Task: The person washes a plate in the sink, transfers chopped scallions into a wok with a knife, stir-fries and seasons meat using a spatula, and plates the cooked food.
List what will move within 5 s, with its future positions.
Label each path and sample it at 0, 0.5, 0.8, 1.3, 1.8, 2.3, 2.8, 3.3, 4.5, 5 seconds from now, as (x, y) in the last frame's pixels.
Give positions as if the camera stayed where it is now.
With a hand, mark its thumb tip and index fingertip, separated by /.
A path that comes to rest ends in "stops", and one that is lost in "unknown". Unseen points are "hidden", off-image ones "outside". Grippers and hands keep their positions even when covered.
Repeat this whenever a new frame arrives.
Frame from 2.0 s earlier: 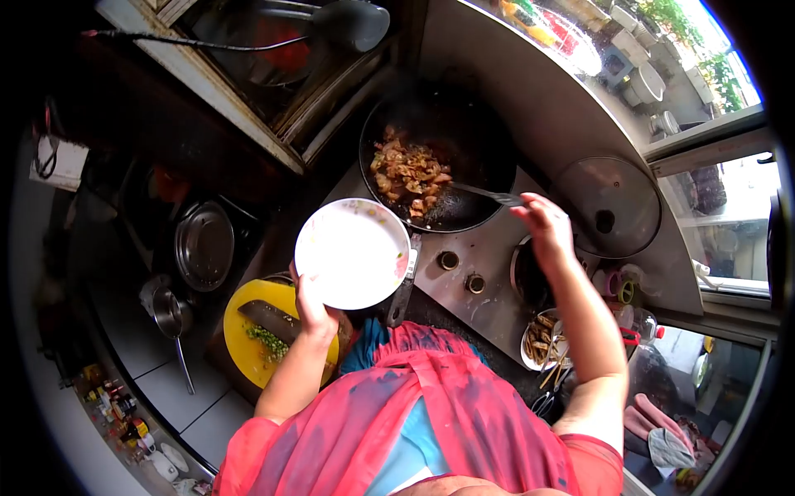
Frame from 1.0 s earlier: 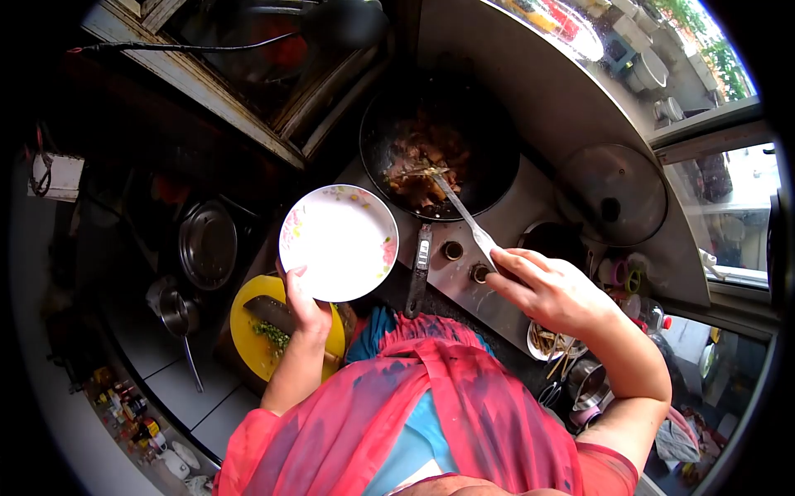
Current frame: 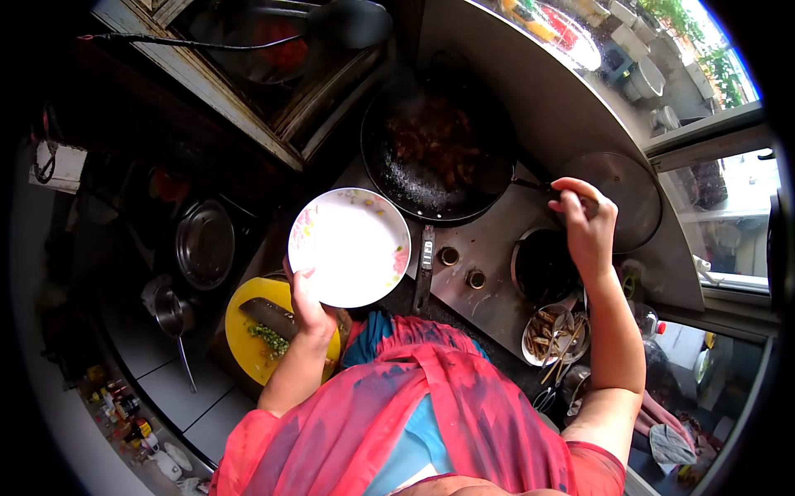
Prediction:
white floral plate: (349, 247) (346, 246) (346, 244) (339, 249) (341, 256) (362, 264) (374, 266) (367, 264) (372, 256) (375, 250)
long metal spatula: (532, 185) (470, 167) (536, 180) (485, 153) (452, 153) (456, 240) (442, 216) (456, 220) (458, 222) (537, 164)
left hand: (307, 270)/(304, 244) (305, 271)/(301, 247) (305, 268)/(302, 244) (299, 276)/(296, 250) (301, 281)/(297, 256) (319, 282)/(317, 255) (333, 280)/(329, 254) (327, 283)/(323, 257) (328, 273)/(326, 245) (332, 268)/(328, 241)
right hand: (565, 191)/(556, 187) (508, 207)/(499, 194) (578, 184)/(567, 179) (526, 182)/(519, 171) (468, 208)/(453, 186) (495, 317)/(473, 292) (476, 283)/(452, 253) (481, 294)/(463, 275) (486, 296)/(473, 277) (578, 160)/(568, 154)

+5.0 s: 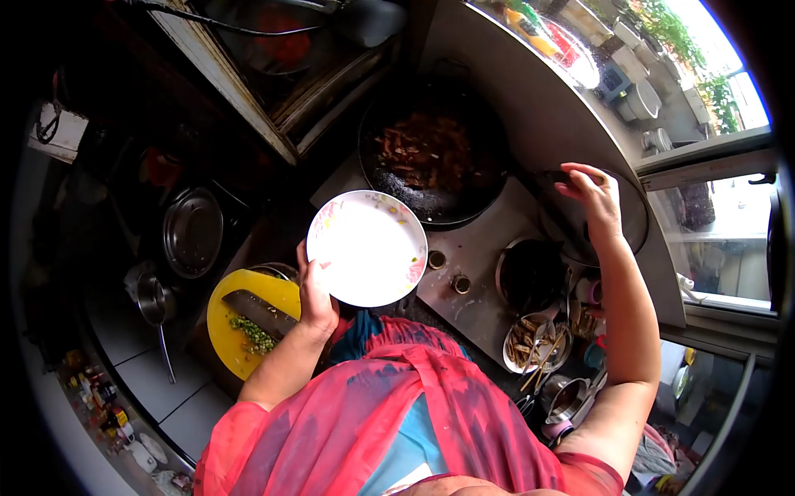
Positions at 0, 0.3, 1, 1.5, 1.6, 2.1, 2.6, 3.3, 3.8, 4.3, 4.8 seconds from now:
white floral plate: (366, 248) (356, 239) (403, 180) (422, 169) (420, 173) (376, 196) (361, 225) (352, 227) (407, 177) (427, 164) (427, 159)
long metal spatula: (532, 175) (467, 180) (511, 182) (507, 194) (504, 195) (533, 177) (488, 159) (454, 171) (508, 182) stops
left hand: (323, 263)/(321, 236) (315, 256)/(309, 232) (363, 177)/(365, 172) (368, 172)/(380, 158) (358, 177)/(377, 165) (319, 209)/(330, 192) (299, 240)/(319, 219) (295, 240)/(310, 223) (359, 178)/(368, 171) (370, 168)/(382, 154) (374, 165)/(382, 149)
right hand: (571, 174)/(562, 167) (518, 198)/(511, 192) (580, 232)/(574, 218) (563, 285)/(556, 274) (560, 297)/(552, 289) (576, 199)/(567, 190) (527, 197)/(519, 186) (507, 204)/(501, 198) (576, 238)/(568, 224) (574, 269)/(566, 255) (555, 292)/(546, 282)

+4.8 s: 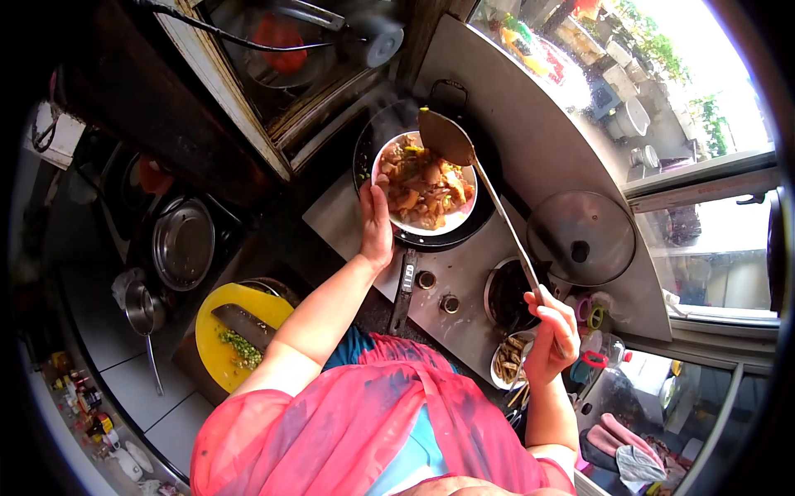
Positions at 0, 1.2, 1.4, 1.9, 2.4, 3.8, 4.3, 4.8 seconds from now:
white floral plate: (424, 184) (366, 260) (361, 259) (370, 239) (415, 196) (411, 209) (362, 253) (349, 271)
long metal spatula: (499, 210) (519, 199) (473, 215) (466, 181) (506, 226) (521, 207) (487, 187) (426, 207)
left hand: (372, 188)/(378, 170) (301, 266)/(322, 242) (298, 268)/(317, 246) (313, 244)/(327, 227) (360, 197)/(374, 185) (352, 211)/(367, 196) (297, 261)/(316, 239) (282, 283)/(305, 260)
right hand: (546, 317)/(538, 308) (571, 204)/(562, 198) (534, 228)/(530, 223) (529, 225)/(523, 218) (591, 285)/(584, 273) (571, 319)/(565, 314) (538, 198)/(531, 191) (464, 272)/(448, 256)

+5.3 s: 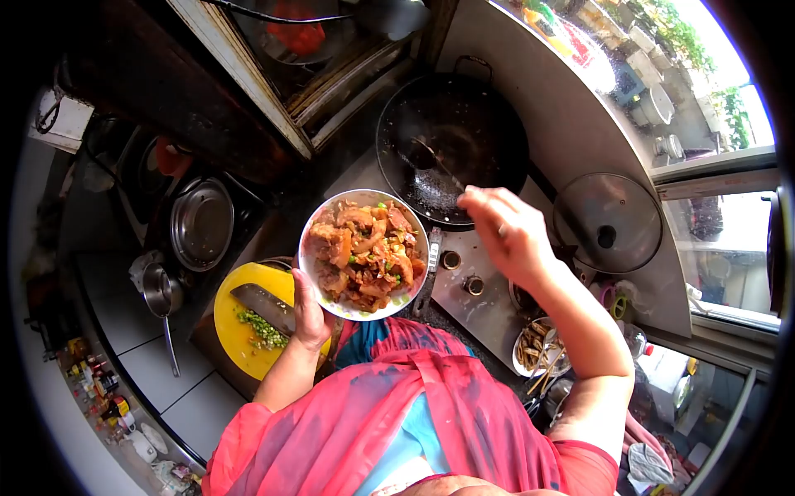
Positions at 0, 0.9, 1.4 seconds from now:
white floral plate: (364, 254) (366, 242) (387, 185)
long metal spatula: (447, 171) (465, 169) (509, 158)
left hand: (292, 269)/(318, 244) (297, 254)/(320, 230) (327, 193)/(343, 177)
right hand: (476, 217)/(468, 201) (520, 206)/(515, 199) (591, 227)/(584, 212)

